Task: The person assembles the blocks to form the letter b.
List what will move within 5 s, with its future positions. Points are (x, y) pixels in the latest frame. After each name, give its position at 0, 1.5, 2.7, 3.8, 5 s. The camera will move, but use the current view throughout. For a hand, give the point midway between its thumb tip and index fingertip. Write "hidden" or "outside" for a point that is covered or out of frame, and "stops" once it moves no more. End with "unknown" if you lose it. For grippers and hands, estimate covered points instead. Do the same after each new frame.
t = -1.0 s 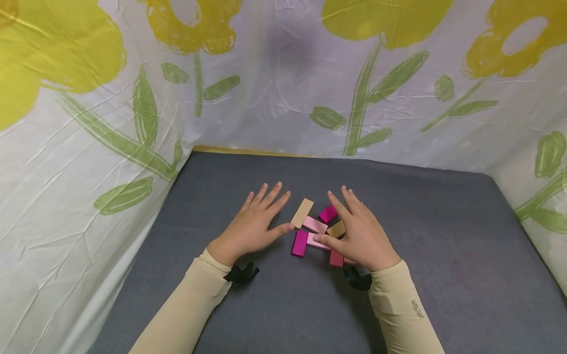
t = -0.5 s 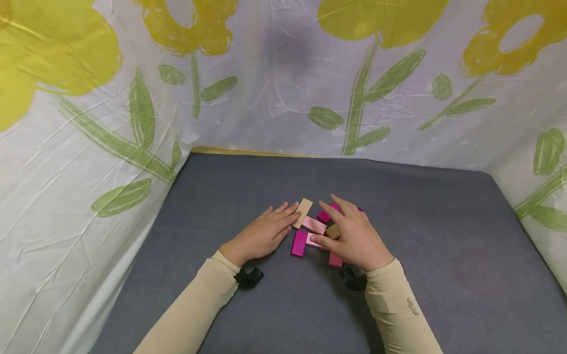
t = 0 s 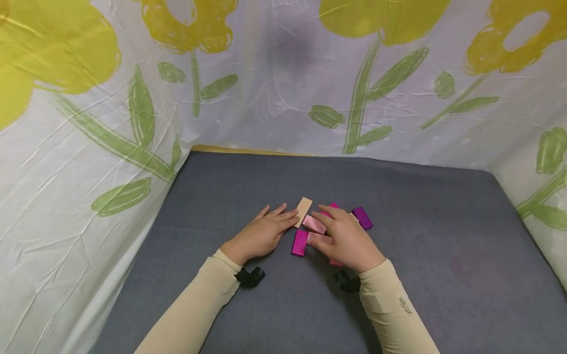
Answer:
plain wooden block: (302, 211) (280, 204) stops
magenta block: (299, 242) (297, 242) (279, 235) (277, 228) (278, 227)
left hand: (289, 224) (275, 215) (274, 211) (272, 222) (272, 222)
right hand: (305, 227) (293, 250) (273, 243) (270, 236) (296, 222)

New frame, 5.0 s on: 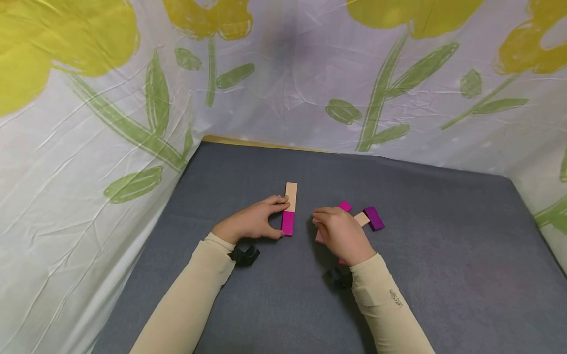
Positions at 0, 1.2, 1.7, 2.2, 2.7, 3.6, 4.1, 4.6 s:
light pink block: hidden (313, 230) (299, 242) (289, 245) (287, 244) stops
right hand: (307, 219) (305, 232) (294, 245) (285, 247) stops

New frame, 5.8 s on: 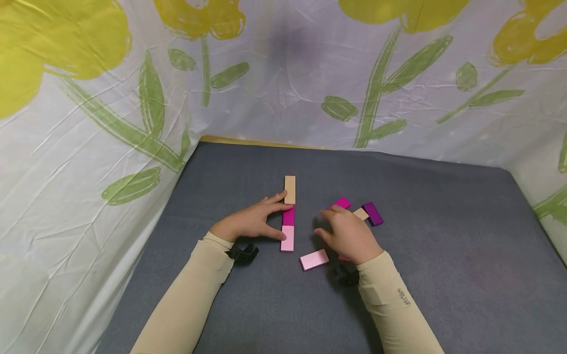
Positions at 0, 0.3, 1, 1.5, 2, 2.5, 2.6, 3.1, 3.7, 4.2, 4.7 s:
plain wooden block: (360, 214) (355, 217) (347, 223) (346, 223) (345, 223) (343, 223) (343, 223) (340, 224) (327, 228) (298, 242) (289, 266)
right hand: (313, 223) (325, 220) (342, 222) (340, 226) (339, 224) (334, 223) (335, 223) (334, 226) (318, 226) (291, 245) (280, 266)

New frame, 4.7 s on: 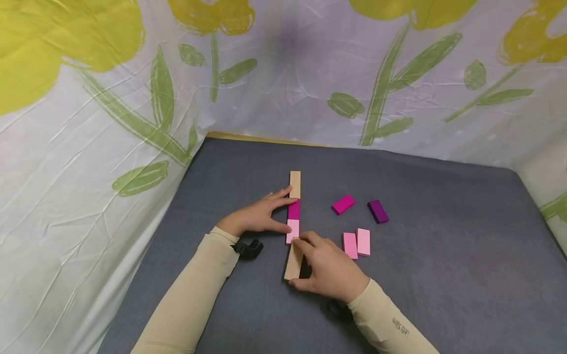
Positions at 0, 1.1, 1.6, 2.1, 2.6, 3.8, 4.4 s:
light pink block: (325, 249) (325, 249) (325, 249) (325, 249) (325, 249) (316, 257) (316, 241)
right hand: (285, 261) (284, 277) (284, 274) (283, 272) (284, 272) (311, 257) (312, 242)

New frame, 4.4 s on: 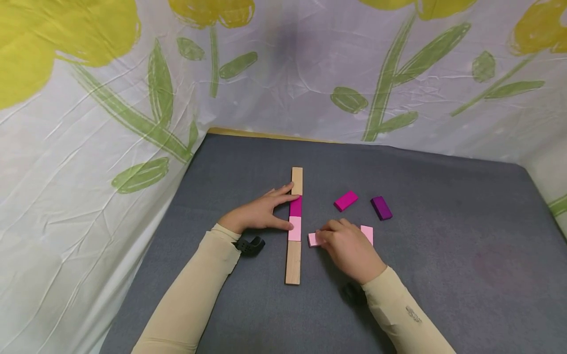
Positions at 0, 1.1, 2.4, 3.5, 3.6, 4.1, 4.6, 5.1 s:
light pink block: (317, 239) (314, 214) stops
magenta block: (346, 201) (346, 201) (346, 201) (342, 203) (342, 203) (341, 206) (339, 210) (338, 213)
right hand: (314, 240) (309, 215) (307, 213) (336, 199) (337, 200) (337, 204) (334, 208) (332, 214)

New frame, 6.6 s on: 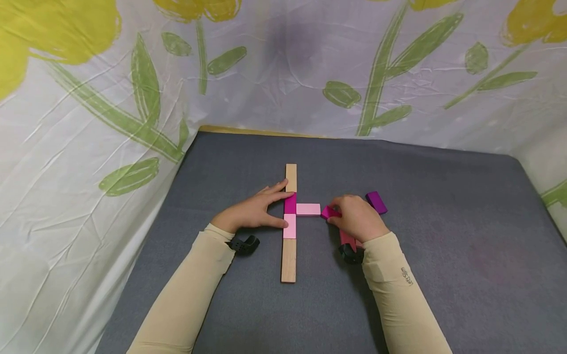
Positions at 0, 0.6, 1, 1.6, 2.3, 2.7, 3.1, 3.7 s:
medium pink block: (347, 239) (347, 239) (347, 239) (347, 239) (346, 242) (344, 244) (335, 253) (318, 263)
right hand: (323, 215) (323, 215) (327, 212) (341, 229) (346, 241) (343, 251) (331, 256) (315, 263)

